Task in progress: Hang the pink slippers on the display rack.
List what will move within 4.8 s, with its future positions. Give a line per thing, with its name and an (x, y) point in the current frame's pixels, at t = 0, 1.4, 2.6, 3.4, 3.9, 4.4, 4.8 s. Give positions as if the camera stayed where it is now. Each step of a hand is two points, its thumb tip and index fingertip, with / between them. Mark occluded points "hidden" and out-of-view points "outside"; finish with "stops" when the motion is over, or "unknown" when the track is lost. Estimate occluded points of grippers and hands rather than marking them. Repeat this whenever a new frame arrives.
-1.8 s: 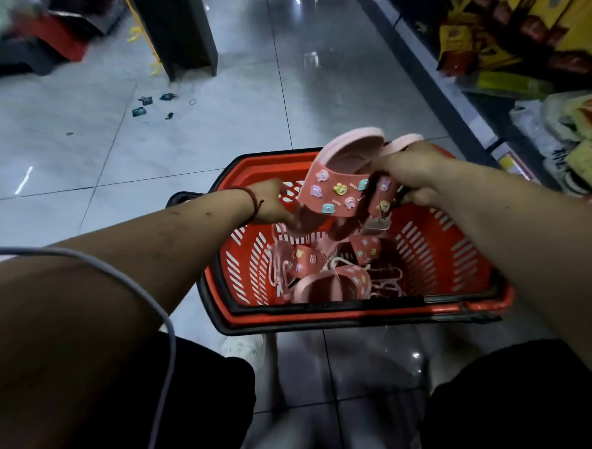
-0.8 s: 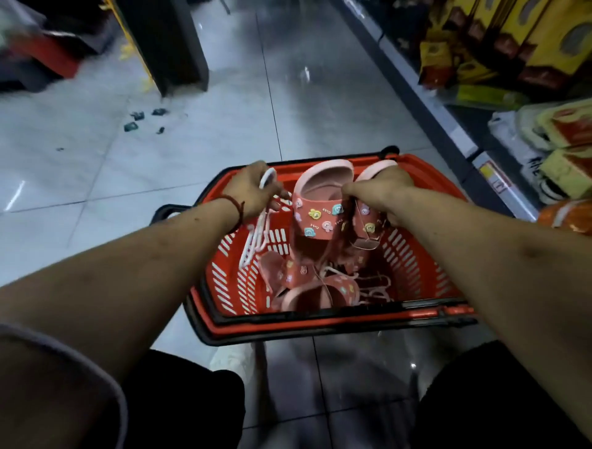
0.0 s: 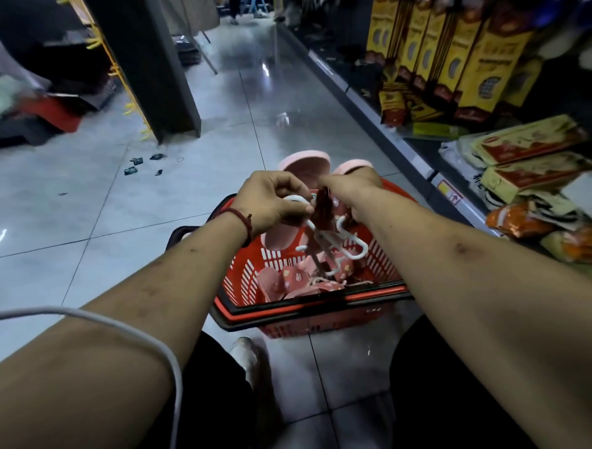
pair of pink slippers with cartoon charms: (313, 199) (299, 224) (286, 212) (278, 217) (299, 201) (303, 204) (299, 193)
white plastic slipper hanger: (324, 239) (316, 232) (284, 209) (281, 208) (302, 171) (300, 181) (297, 168)
left hand: (308, 213)/(304, 202) (303, 189)/(286, 185) (286, 173)/(285, 169) (273, 162)/(262, 162) (293, 182)/(282, 165) (292, 192)/(287, 192) (286, 177)/(282, 175)
right hand: (317, 179)/(328, 188) (306, 183)/(329, 202) (307, 188)/(334, 205) (296, 225)/(300, 223) (311, 187)/(316, 186) (310, 193)/(315, 188) (311, 190)/(319, 176)

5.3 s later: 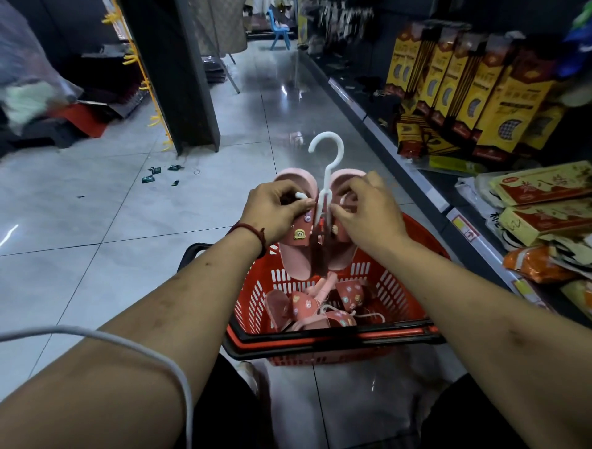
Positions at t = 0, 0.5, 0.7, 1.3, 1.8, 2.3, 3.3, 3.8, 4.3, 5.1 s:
pair of pink slippers with cartoon charms: (319, 222) (323, 221) (324, 225) (374, 192) outside hidden hidden hidden hidden hidden
white plastic slipper hanger: (325, 193) (326, 193) (326, 194) (381, 139) outside hidden hidden hidden hidden hidden
left hand: (310, 201)/(308, 200) (310, 202)/(309, 201) (312, 201)/(307, 199) (346, 148)/(344, 151) outside unknown
right hand: (332, 202)/(340, 190) (337, 198)/(340, 204) (337, 200)/(341, 203) (397, 161)/(404, 159) outside unknown

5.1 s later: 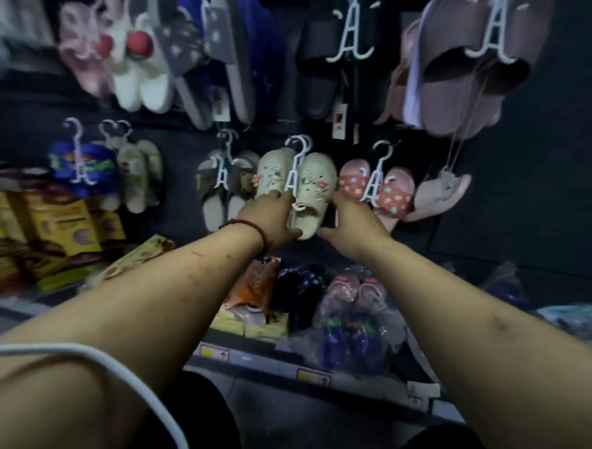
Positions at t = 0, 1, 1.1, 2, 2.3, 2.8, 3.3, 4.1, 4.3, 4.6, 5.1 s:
left hand: (301, 231)/(290, 201) outside outside outside outside outside outside outside outside outside outside
right hand: (319, 228)/(326, 198) outside outside outside outside outside outside outside outside outside outside

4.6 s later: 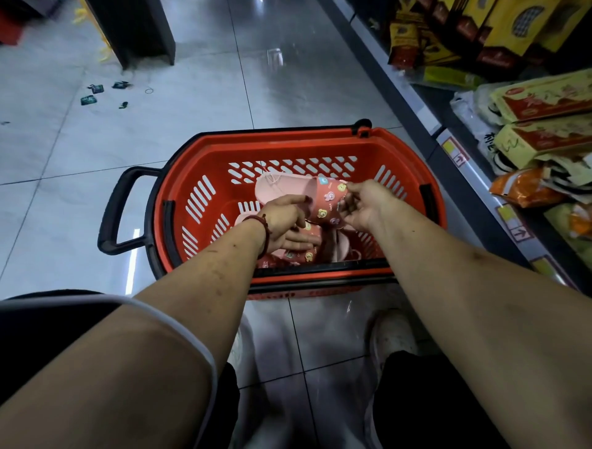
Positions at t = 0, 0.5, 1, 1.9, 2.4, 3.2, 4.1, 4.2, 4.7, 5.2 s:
pair of pink slippers with cartoon charms: (301, 218) (292, 230) (280, 240) (281, 228) (283, 184) (270, 177) (290, 183) (288, 185) (289, 183) (286, 153)
white plastic slipper hanger: hidden hidden (334, 262) (344, 247) (362, 152) (341, 152) (329, 137) (321, 141) (317, 148) (305, 56)
left hand: (301, 231)/(313, 202) (287, 211)/(284, 219) (269, 234)/(264, 225) (270, 217)/(268, 219) (265, 173)/(278, 172) (264, 155)/(267, 159) (291, 136)/(299, 153) (289, 153)/(297, 159) (280, 154)/(303, 154) (249, 115)/(291, 134)
right hand: (342, 188)/(339, 190) (337, 216)/(326, 207) (340, 252)/(332, 244) (340, 235)/(340, 238) (377, 137)/(375, 151) (347, 160)/(336, 149) (333, 133)/(343, 143) (334, 127)/(324, 146) (308, 139)/(301, 131) (326, 91)/(332, 77)

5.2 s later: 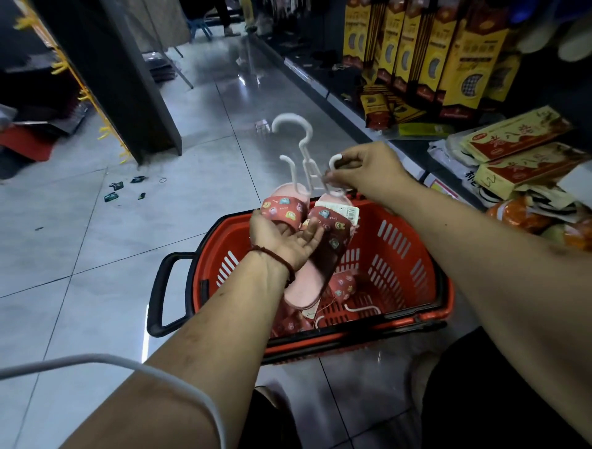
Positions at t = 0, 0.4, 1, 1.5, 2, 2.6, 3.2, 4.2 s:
pair of pink slippers with cartoon charms: (307, 236) (304, 218) (298, 198) (304, 195) (278, 192) (286, 190) (286, 190) (284, 178)
white plastic slipper hanger: (308, 159) (322, 167) (314, 192) (321, 174) (298, 179) (294, 177) (283, 181) (292, 161)
left hand: (269, 206)/(305, 215) (252, 202)/(293, 196) (256, 188)/(298, 176) (266, 186)/(304, 184) (274, 178)/(302, 178) (295, 203)/(285, 188) (284, 204)/(273, 188) (288, 201)/(289, 186)
right hand: (328, 180)/(330, 168) (343, 163)/(343, 170) (335, 180)/(333, 190) (344, 169)/(336, 179) (305, 193)/(308, 202) (318, 176)/(316, 178) (330, 168)/(328, 172) (304, 189)/(308, 178)

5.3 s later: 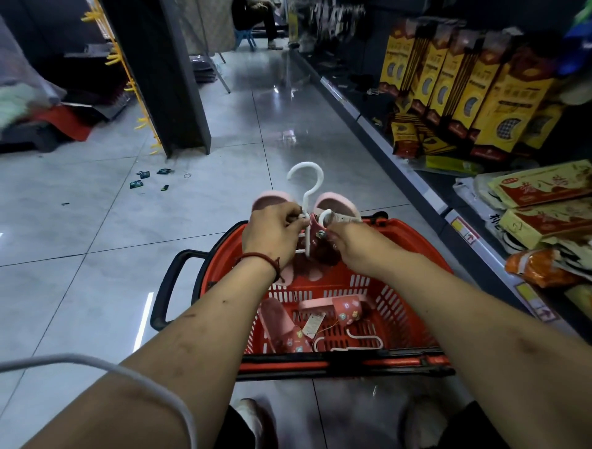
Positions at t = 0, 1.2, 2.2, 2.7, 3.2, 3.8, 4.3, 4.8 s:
pair of pink slippers with cartoon charms: (305, 230) (506, 212) hidden hidden hidden hidden hidden hidden
white plastic slipper hanger: (307, 211) (553, 145) hidden hidden hidden hidden hidden hidden
left hand: (307, 216)/(304, 216) (499, 185)/(471, 145) unknown
right hand: (336, 238)/(326, 242) (581, 175)/(574, 192) unknown

